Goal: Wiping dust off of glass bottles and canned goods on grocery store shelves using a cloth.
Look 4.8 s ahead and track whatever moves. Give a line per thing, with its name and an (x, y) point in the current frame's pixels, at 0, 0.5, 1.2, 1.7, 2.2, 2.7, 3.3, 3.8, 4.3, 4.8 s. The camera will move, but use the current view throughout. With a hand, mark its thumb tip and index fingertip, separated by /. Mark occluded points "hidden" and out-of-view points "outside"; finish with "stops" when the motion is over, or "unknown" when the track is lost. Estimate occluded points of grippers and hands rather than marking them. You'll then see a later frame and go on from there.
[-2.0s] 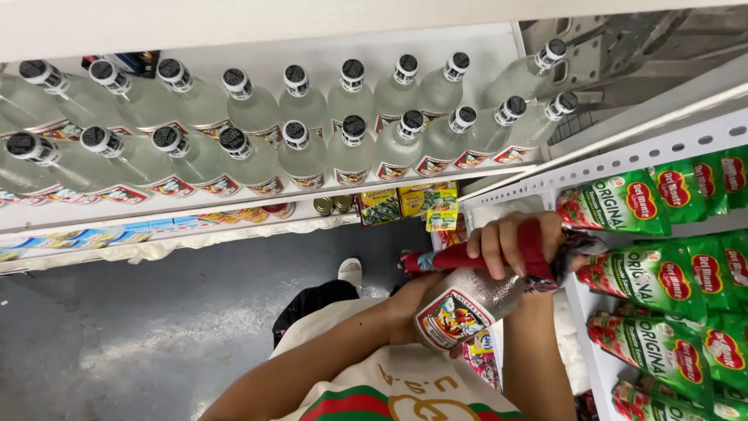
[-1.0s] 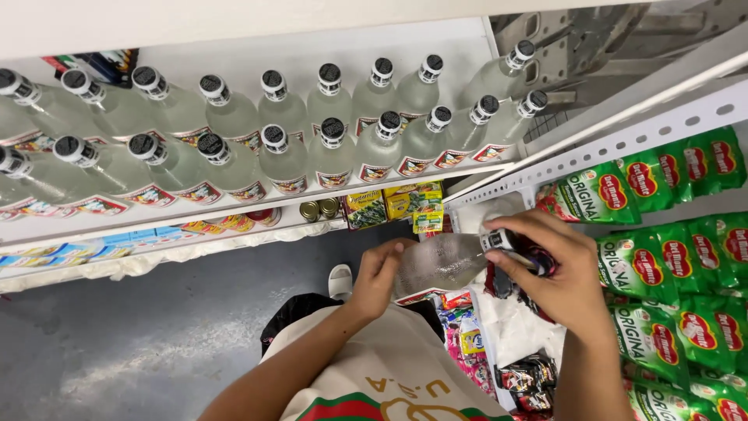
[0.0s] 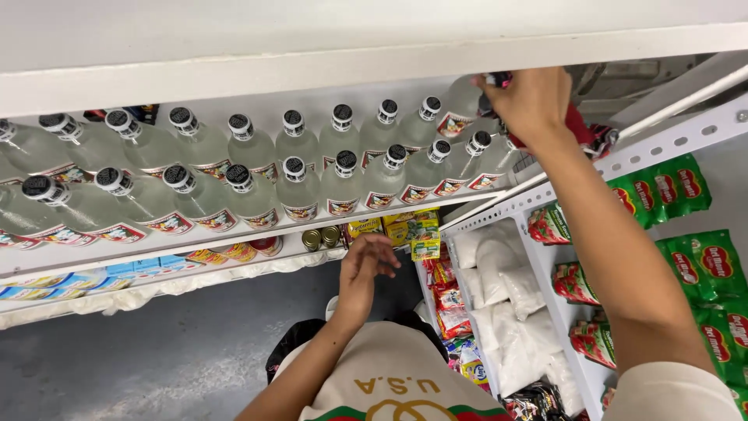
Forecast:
red patterned cloth: (573, 129) (558, 138) (568, 191) (514, 276) (433, 249) (434, 240) (433, 233) (473, 222) (433, 269) (461, 266)
clear glass bottle with black cap: (470, 102) (459, 116) (455, 122) stops
clear glass bottle with black cap: (460, 166) (460, 166) (463, 164) (452, 280) (409, 295) (423, 322) (420, 314) (438, 299) (434, 268) (448, 328)
left hand: (375, 251)/(388, 243) (368, 246)/(382, 240) (374, 245)/(388, 241) (442, 311)/(433, 247) (382, 265)/(409, 265) (402, 269)/(432, 283) (401, 264)/(427, 262) (418, 269)/(442, 281) (409, 271)/(407, 245) (426, 301)/(447, 310)
right hand: (479, 80)/(492, 61) (458, 110)/(469, 86) (471, 158)/(484, 139) (472, 266)/(481, 241) (427, 301)/(445, 231) (425, 258)/(416, 231) (427, 265)/(424, 237) (470, 225)/(465, 214) (429, 287)/(460, 243) (484, 270)/(495, 260)

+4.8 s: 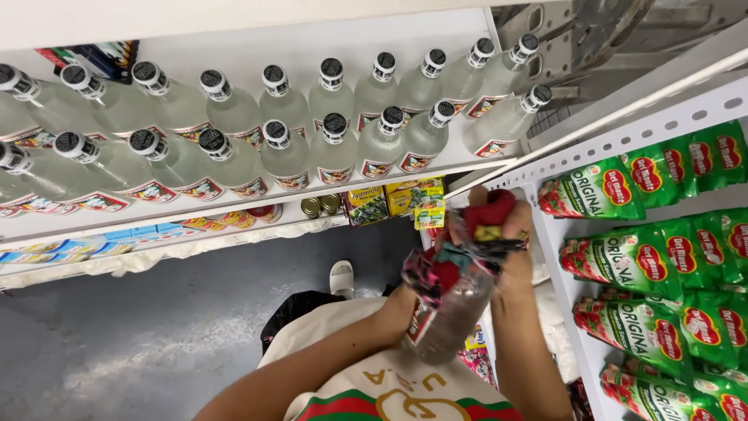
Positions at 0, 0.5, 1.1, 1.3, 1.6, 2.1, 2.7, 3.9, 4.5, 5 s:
red patterned cloth: (465, 246) (468, 268) (429, 285) (448, 262) (462, 254) (445, 232) (433, 260) (507, 276) (585, 155) (589, 123)
clear glass bottle with black cap: (450, 306) (444, 318) (444, 255) (444, 266) (436, 300) (423, 277) (427, 268) (431, 278) (488, 141) (480, 120)
left hand: (429, 278)/(451, 287) (436, 286)/(461, 306) (399, 242)/(420, 238) (407, 254)/(416, 254) (411, 262)/(422, 251) (422, 270)/(424, 248) (394, 250)/(419, 236) (407, 249)/(430, 271) (383, 225)/(410, 221) (384, 220)/(410, 217)
right hand: (490, 250)/(502, 239) (517, 261)/(506, 258) (414, 297)/(458, 232) (452, 265)/(489, 187) (493, 225)/(484, 192) (453, 208)/(471, 191) (441, 245)/(474, 187) (487, 251)/(481, 225) (501, 142)/(508, 118) (488, 111)/(499, 89)

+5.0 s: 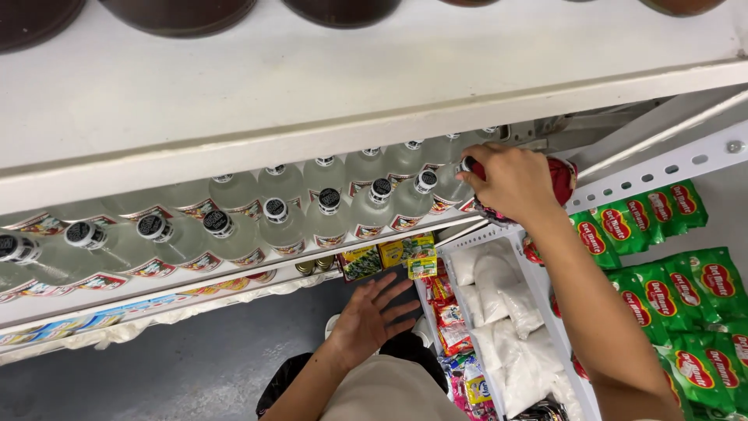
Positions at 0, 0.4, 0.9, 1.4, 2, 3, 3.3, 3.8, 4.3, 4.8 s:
red patterned cloth: (549, 187) (554, 192) (506, 225) (488, 314) (399, 328) (405, 332) (465, 280) (408, 327) (443, 315) (495, 381)
clear glass bottle with black cap: (411, 201) (411, 201) (418, 207) (414, 322) (404, 294) (417, 296) (415, 328) (394, 319) (410, 302) (416, 379)
left hand: (370, 280)/(396, 274) (371, 279)/(396, 273) (372, 282)/(399, 277) (382, 297)/(421, 305) (369, 296)/(410, 299) (395, 320)/(389, 295) (387, 306)/(409, 315) (364, 294)/(396, 294) (370, 310)/(384, 274) (410, 332)/(431, 347)
right hand: (459, 177)/(467, 158) (449, 178)/(458, 152) (431, 209)/(445, 192) (450, 300)/(457, 270) (377, 326)/(409, 279) (400, 331)/(429, 293) (467, 281)/(467, 253) (405, 367)/(419, 287) (432, 352)/(461, 292) (509, 358)/(491, 317)

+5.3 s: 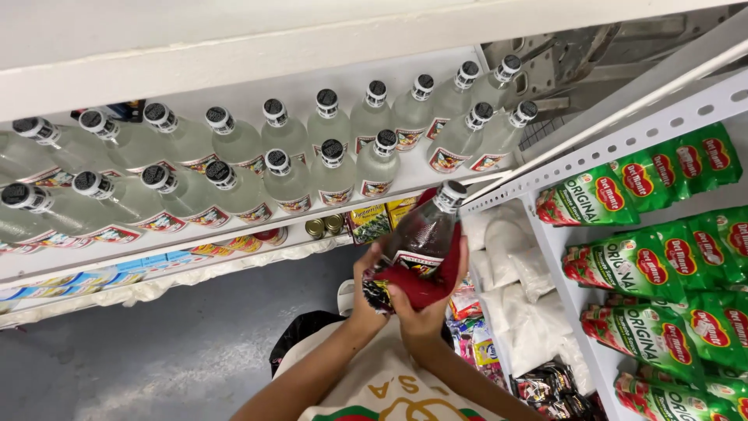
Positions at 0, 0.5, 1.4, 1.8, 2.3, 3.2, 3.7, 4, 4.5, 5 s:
red patterned cloth: (418, 278) (482, 260) (470, 250) (411, 274) (500, 291) (507, 233) (503, 259) (495, 242) (478, 182) (471, 168)
clear glass bottle with black cap: (422, 240) (425, 309) (422, 307) (419, 244) (429, 335) (443, 301) (426, 267) (422, 254) (420, 172) (417, 156)
left hand: (391, 263)/(395, 244) (413, 274)/(442, 305) (406, 277)/(430, 299) (387, 270)/(389, 250) (411, 288)/(437, 303) (403, 280)/(426, 280) (385, 265)/(406, 262) (381, 251)/(402, 246) (383, 250)/(374, 222) (381, 252)/(380, 228)
right hand: (396, 279)/(467, 234) (493, 249)/(468, 215) (479, 253)/(454, 212) (396, 278)/(436, 241) (510, 288)/(486, 248) (530, 212)/(541, 202) (484, 238)/(474, 198) (465, 232)/(466, 201) (438, 171)/(442, 142) (432, 148)/(440, 121)

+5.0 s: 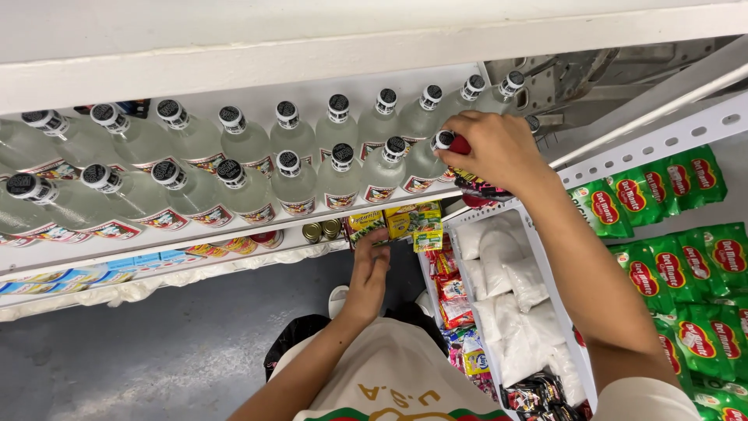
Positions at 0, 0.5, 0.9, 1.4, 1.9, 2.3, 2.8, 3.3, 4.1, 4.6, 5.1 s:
red patterned cloth: (477, 178) (481, 137) (465, 135) (602, 220) (562, 238) (436, 251) (428, 244) (438, 254) (421, 251) (422, 242) (415, 278)
clear glass bottle with black cap: (418, 119) (418, 119) (419, 118) (519, 157) (410, 268) (419, 303) (419, 284) (422, 311) (423, 298) (416, 287) (403, 248)
left hand: (383, 258)/(383, 233) (384, 258)/(387, 240) (374, 257)/(377, 238) (393, 253)/(386, 221) (405, 290)/(410, 249) (399, 282)/(415, 274) (396, 273)/(399, 257) (397, 273)/(429, 292) (394, 272)/(403, 266) (422, 288)/(407, 263) (388, 260)/(388, 230)
right hand: (440, 157)/(448, 131) (435, 107)/(438, 84) (429, 103)/(438, 47) (547, 175)/(564, 136) (545, 229)/(567, 190) (450, 250)/(446, 196) (420, 252)/(459, 218) (443, 242)/(441, 205) (446, 267)/(460, 221) (473, 231)/(445, 229) (401, 280)/(442, 225)

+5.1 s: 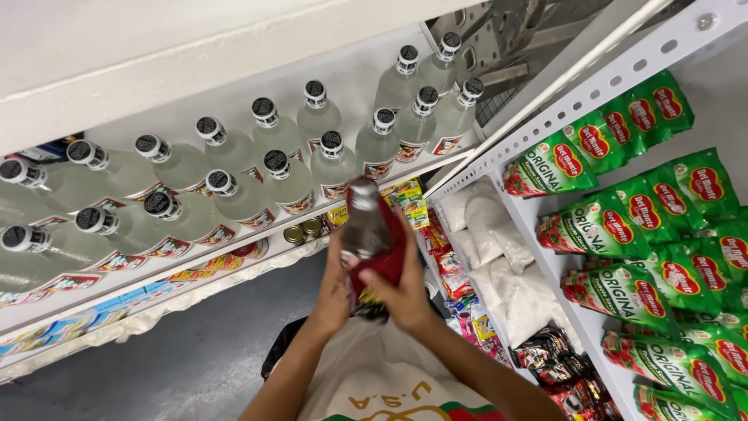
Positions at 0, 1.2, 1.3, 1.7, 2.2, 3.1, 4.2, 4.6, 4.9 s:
red patterned cloth: (380, 269) (399, 266) (389, 255) (425, 271) (388, 258) (390, 275) (414, 255) (436, 233) (435, 239)
clear glass bottle with black cap: (366, 240) (368, 273) (386, 284) (404, 321) (379, 271) (395, 288) (397, 304) (388, 279) (384, 279)
left hand: (353, 255)/(352, 223) (329, 279)/(379, 241) (346, 282)/(382, 236) (398, 308)/(426, 303) (372, 274)/(381, 253) (364, 281)/(379, 270) (373, 271)/(390, 264) (358, 261)/(393, 261) (366, 270)/(373, 249)
right hand: (364, 274)/(400, 210) (369, 307)/(404, 239) (371, 290)/(412, 215) (457, 242)/(430, 228) (438, 272)/(428, 190) (408, 257)/(404, 207) (416, 235)/(429, 205) (428, 220)/(420, 198) (404, 250)/(390, 223)

